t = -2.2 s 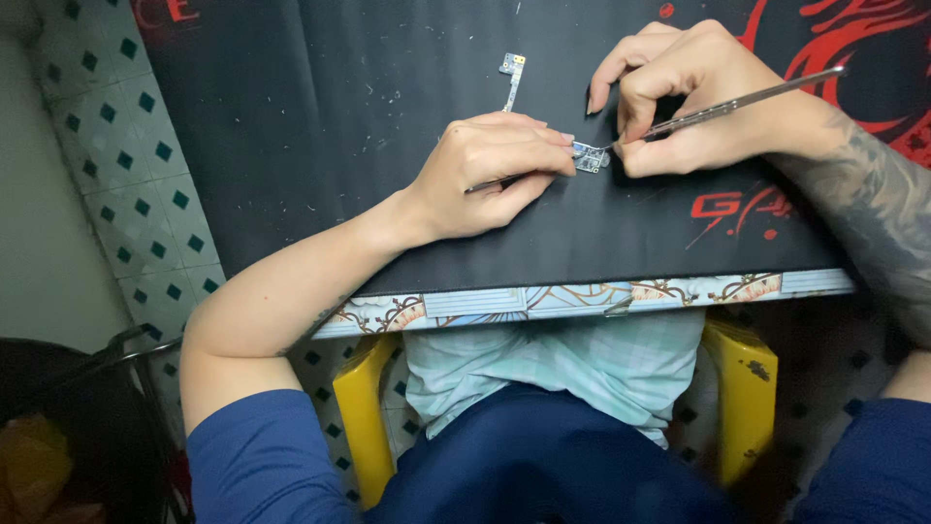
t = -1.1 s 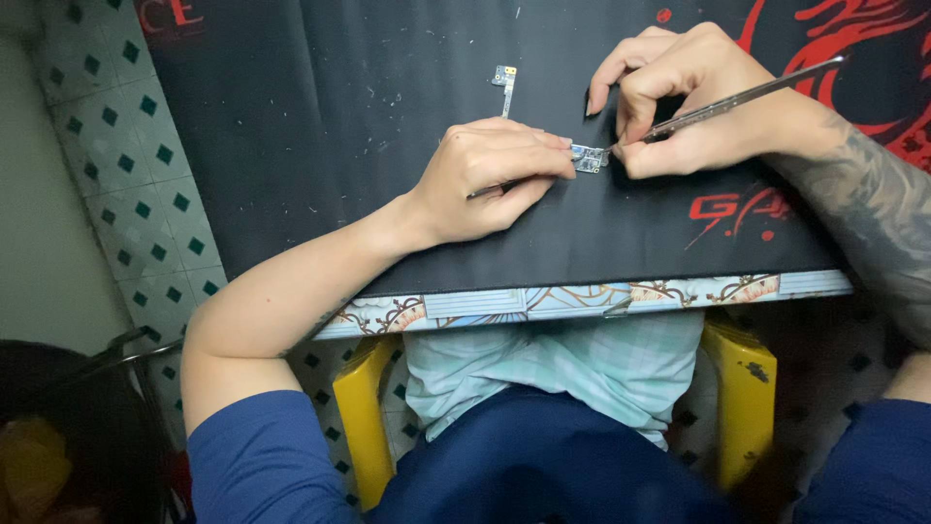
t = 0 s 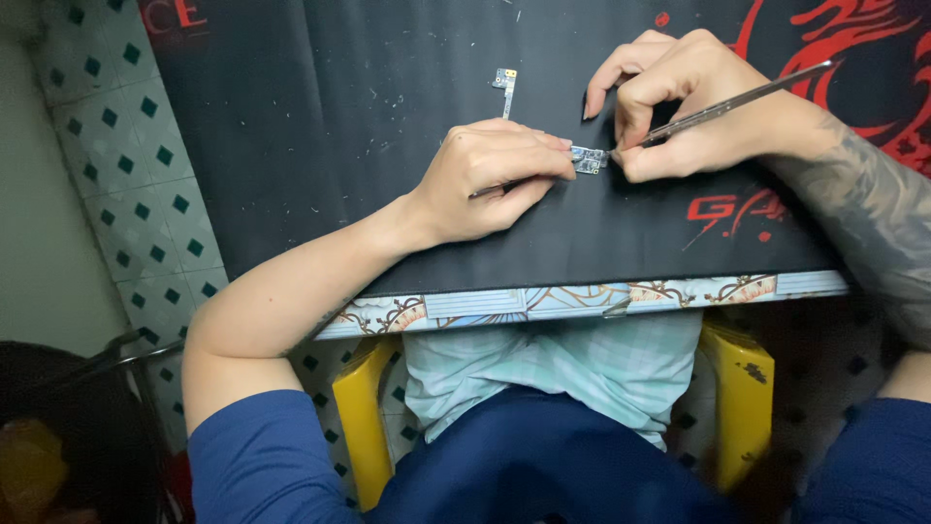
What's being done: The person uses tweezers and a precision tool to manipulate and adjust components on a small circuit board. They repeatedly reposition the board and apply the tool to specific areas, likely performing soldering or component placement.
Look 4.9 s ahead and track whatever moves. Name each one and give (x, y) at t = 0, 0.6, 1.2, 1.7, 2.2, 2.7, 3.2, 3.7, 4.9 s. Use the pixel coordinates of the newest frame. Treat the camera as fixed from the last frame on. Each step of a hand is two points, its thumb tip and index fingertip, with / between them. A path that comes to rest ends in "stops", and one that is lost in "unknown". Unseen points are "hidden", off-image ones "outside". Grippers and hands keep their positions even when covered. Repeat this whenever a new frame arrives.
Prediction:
long metal tweezers: (719, 109) (716, 112) (714, 114) (716, 113) (716, 112) (727, 96) (705, 131) stops
thin metal precision tool: (502, 185) (502, 185) (504, 185) (503, 184) (502, 186) (493, 201) (497, 189) stops
right hand: (614, 161)/(644, 160) (613, 164)/(644, 160) (619, 163)/(637, 160) (615, 162)/(640, 162) (614, 164)/(642, 160) (619, 146)/(646, 138) (605, 172)/(633, 168) stops

